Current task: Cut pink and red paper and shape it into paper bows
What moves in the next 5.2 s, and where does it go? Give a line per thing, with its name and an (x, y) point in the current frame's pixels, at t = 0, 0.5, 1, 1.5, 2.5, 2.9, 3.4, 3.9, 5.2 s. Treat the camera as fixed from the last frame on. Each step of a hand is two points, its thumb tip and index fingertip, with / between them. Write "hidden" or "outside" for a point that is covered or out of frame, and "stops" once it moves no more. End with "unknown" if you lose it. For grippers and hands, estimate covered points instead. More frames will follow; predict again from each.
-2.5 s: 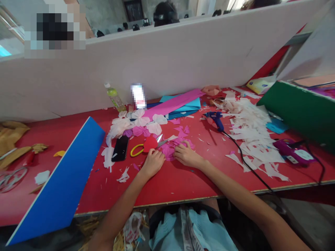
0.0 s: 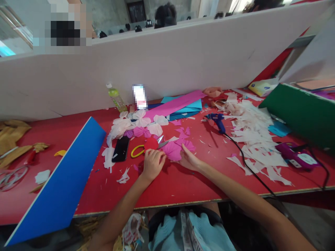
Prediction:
right hand: (181, 144)/(172, 156) (180, 144)/(172, 157) (182, 142)/(173, 159) (184, 141)/(171, 155) (184, 148)/(176, 159) (172, 159)/(172, 158) (176, 154)/(178, 156) (172, 160)/(170, 160) (173, 158)/(175, 159)

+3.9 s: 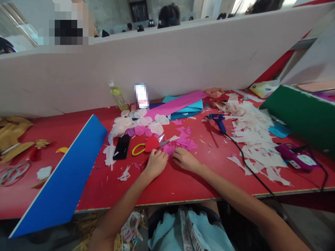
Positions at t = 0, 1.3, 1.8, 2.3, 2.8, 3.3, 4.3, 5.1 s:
pink crepe paper petal: (169, 150) (170, 151) (171, 150) (172, 150) (174, 147) (174, 147) (174, 148) (180, 155)
left hand: (166, 158)/(166, 159) (166, 158)/(166, 160) (166, 158)/(166, 160) (166, 158)/(166, 159) (167, 154)/(166, 156) (167, 154)/(167, 155) (165, 153)/(166, 154) (176, 161)/(173, 162)
right hand: (172, 159)/(171, 158) (174, 157)/(176, 158) (177, 155)/(177, 156) (179, 154)/(180, 155) (185, 142)/(173, 155) (185, 141)/(176, 156) (187, 142)/(178, 160) (188, 151)/(186, 150)

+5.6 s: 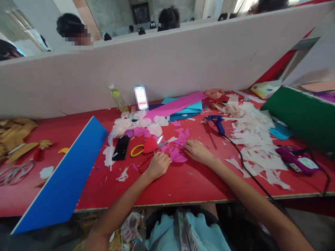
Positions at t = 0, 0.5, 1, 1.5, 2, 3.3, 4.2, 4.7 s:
pink crepe paper petal: (177, 155) (175, 151) (178, 154) (175, 155) (173, 156) (172, 156) (174, 158) (173, 161)
left hand: (171, 162)/(170, 163) (167, 158)/(167, 158) (169, 158)/(169, 159) (167, 157)/(166, 159) (166, 157)/(167, 159) (164, 158)/(166, 159) (165, 158)/(166, 159) (167, 159)/(166, 161)
right hand: (184, 150)/(184, 151) (186, 144)/(178, 157) (185, 144)/(179, 158) (183, 148)/(177, 162) (183, 147)/(174, 159) (183, 150)/(177, 164) (184, 145)/(176, 163) (185, 146)/(174, 162)

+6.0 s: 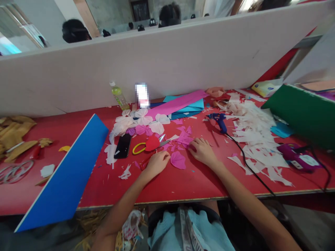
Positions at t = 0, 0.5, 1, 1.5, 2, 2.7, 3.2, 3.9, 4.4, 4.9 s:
pink crepe paper petal: (185, 139) (185, 140) (175, 147) (164, 143) (166, 143) (166, 145) (166, 143) (165, 145) (168, 148) (168, 150)
left hand: (168, 157)/(170, 158) (167, 156)/(169, 157) (171, 151)/(172, 152) (167, 150)/(164, 150) (164, 149)/(164, 145) (162, 149)/(162, 141) (162, 149)/(161, 141) (160, 147)/(158, 140) (160, 147)/(160, 148) (160, 148)/(162, 148)
right hand: (191, 148)/(190, 146) (189, 146)/(189, 146) (180, 154)/(177, 154) (165, 147)/(165, 144) (175, 135)/(174, 138) (172, 140)/(172, 141) (176, 134)/(171, 146) stops

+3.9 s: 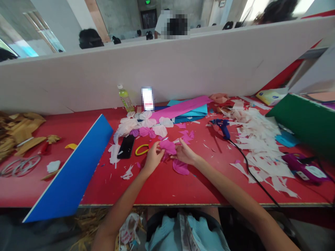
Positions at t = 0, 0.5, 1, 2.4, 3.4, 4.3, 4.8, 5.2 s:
pink crepe paper petal: (168, 148) (171, 150) (171, 152) (173, 157) (172, 155) (170, 158) (170, 160) (170, 162)
left hand: (163, 150)/(161, 143) (163, 150)/(163, 151) (163, 150)/(164, 151) (166, 155)/(165, 157) (163, 156)/(166, 157) (169, 164)/(169, 162) (171, 166)/(175, 161) (173, 167)/(175, 160)
right hand: (178, 138)/(173, 149) (178, 138)/(172, 148) (178, 138)/(172, 148) (179, 137)/(175, 149) (184, 166)/(181, 165) (185, 166)/(185, 166) stops

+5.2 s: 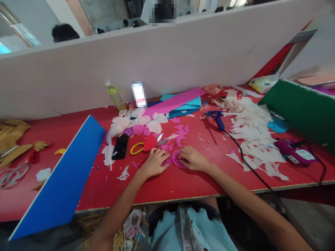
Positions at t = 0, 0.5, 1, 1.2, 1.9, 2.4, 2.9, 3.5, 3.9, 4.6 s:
pink crepe paper petal: (177, 158) (177, 158) (177, 158) (177, 158) (177, 158) (177, 155) (180, 151) (172, 156) (171, 159) (172, 163)
pink crepe paper petal: (166, 158) (164, 160) (166, 161) (166, 162) (166, 161) (167, 161) (172, 162) (171, 160) (170, 162) (171, 165)
left hand: (170, 164)/(171, 157) (158, 153)/(166, 152) (162, 159)/(171, 160) (163, 161)/(172, 162) (165, 162)/(172, 162) (164, 158)/(172, 158) (165, 154)/(166, 155) (162, 151)/(163, 152) (164, 152)/(165, 151) (170, 158)/(170, 157)
right hand: (180, 160)/(180, 161) (181, 160)/(180, 160) (189, 145)/(188, 148) (189, 145)/(188, 148) (185, 151)/(183, 152) (177, 163)/(175, 164) (180, 160)/(182, 160) (177, 152)/(178, 154) (175, 153)/(177, 156) (173, 155)/(174, 158)

